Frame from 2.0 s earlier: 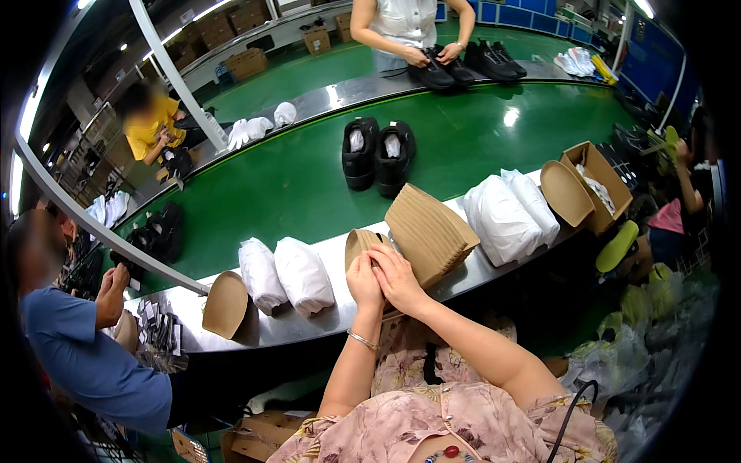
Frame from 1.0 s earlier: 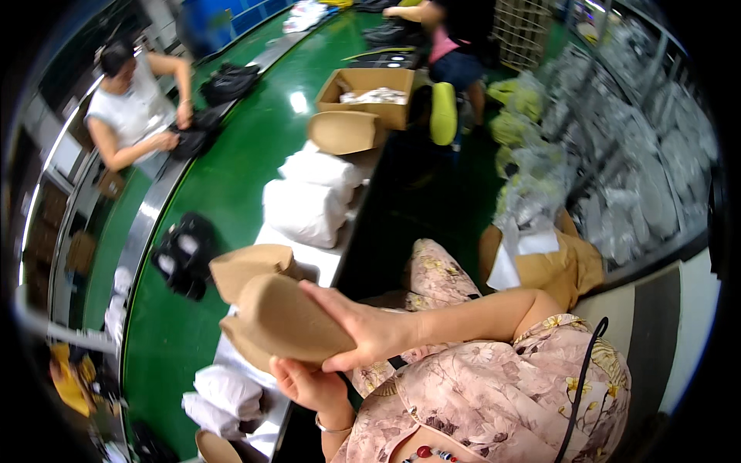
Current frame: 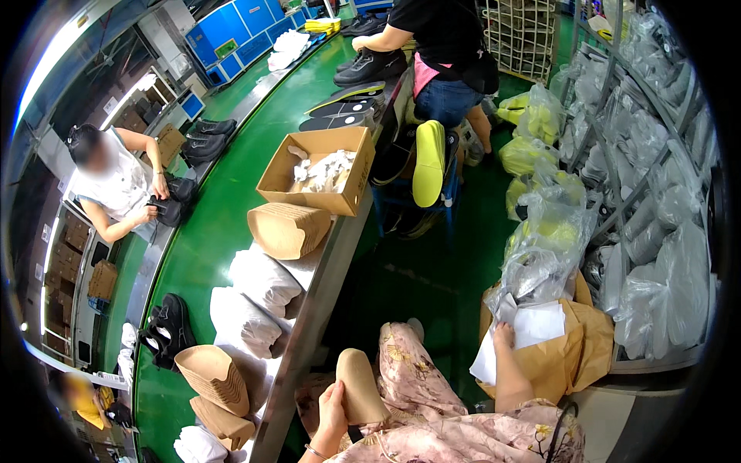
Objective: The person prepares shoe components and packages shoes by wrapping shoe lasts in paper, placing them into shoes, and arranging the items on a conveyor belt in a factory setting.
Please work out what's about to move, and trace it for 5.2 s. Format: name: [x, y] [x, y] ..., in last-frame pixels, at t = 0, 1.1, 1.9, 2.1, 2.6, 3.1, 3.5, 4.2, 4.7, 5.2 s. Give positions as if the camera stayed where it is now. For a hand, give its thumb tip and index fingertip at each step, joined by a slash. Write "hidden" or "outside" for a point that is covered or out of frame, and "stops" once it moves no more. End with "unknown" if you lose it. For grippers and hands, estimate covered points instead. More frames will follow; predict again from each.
brown cardboard shoe insert: [360, 387] [378, 358] [427, 338] [428, 329] [374, 299] [320, 313] [291, 331] [260, 321] [256, 319] [253, 322]
white wrapping paper sheet: [527, 330] [521, 328] [541, 311] [536, 304] [439, 309] [372, 344] [338, 329] [316, 354] [318, 362] [313, 363]
left hand: [340, 381]/[350, 381] [361, 348]/[369, 357] [428, 339]/[419, 311] [421, 334]/[423, 310] [374, 321]/[390, 319] [337, 342]/[339, 342] [310, 363]/[315, 359] [288, 361]/[279, 345] [285, 358]/[279, 337] [264, 351]/[270, 334]
right hand: [502, 325]/[504, 328] [518, 314]/[518, 311] [575, 298]/[576, 294] [572, 291]/[575, 278] [402, 384]/[393, 367] [367, 334]/[365, 314] [311, 329]/[315, 315] [272, 339]/[284, 332] [276, 375]/[271, 320] [286, 376]/[273, 323]

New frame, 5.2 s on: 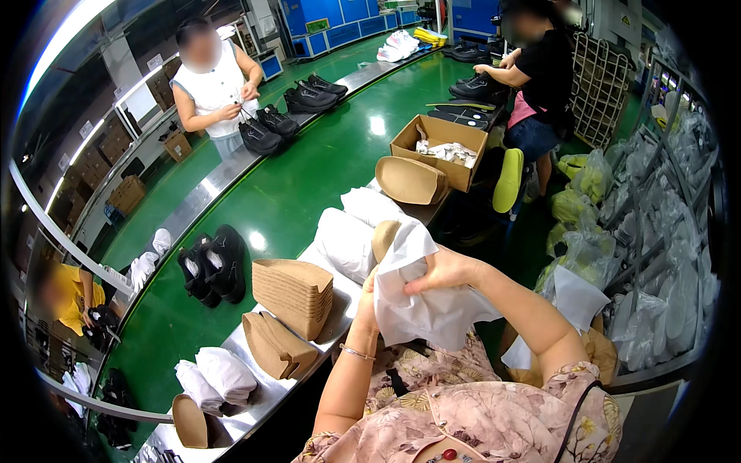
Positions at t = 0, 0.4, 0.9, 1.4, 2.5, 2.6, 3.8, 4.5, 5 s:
white wrapping paper sheet: [423, 292] [423, 260] [407, 278] [402, 254] [410, 276] [411, 276] [393, 251] [395, 256] [270, 346]
left hand: [386, 270]/[394, 257] [411, 277]/[412, 247] [383, 253]/[382, 256] [386, 276]/[402, 263] [382, 295]/[409, 254] [382, 293]/[407, 255] [361, 257]/[394, 233] [394, 290]/[401, 250] [273, 369]/[284, 326]
right hand: [410, 292]/[402, 247] [420, 280]/[418, 237] [429, 297]/[414, 240] [398, 286]/[413, 227] [428, 253]/[415, 241] [428, 254]/[415, 241] [432, 270]/[439, 262] [464, 250]/[433, 248] [326, 386]/[318, 317]

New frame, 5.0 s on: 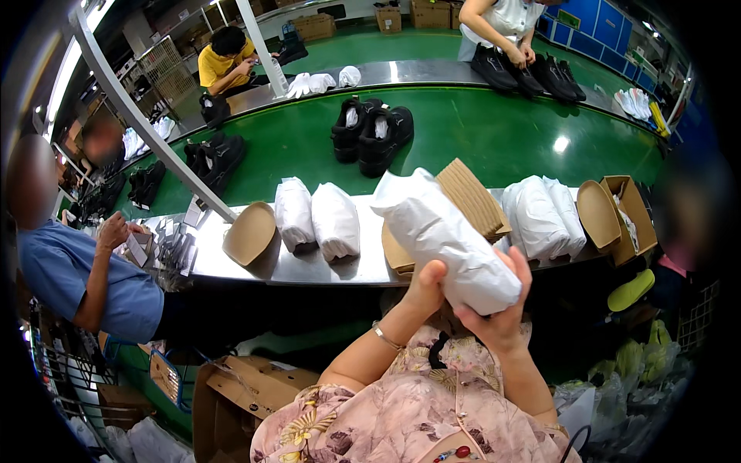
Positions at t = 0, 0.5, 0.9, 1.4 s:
white wrapping paper sheet: [446, 241] [352, 209] [334, 215] [352, 225]
left hand: [436, 263]/[460, 233] [309, 169]/[328, 176] [330, 174]/[335, 183] [350, 179]/[346, 182]
right hand: [464, 315]/[515, 255] [366, 252]/[384, 209] [322, 250]/[355, 218] [340, 262]/[367, 233]

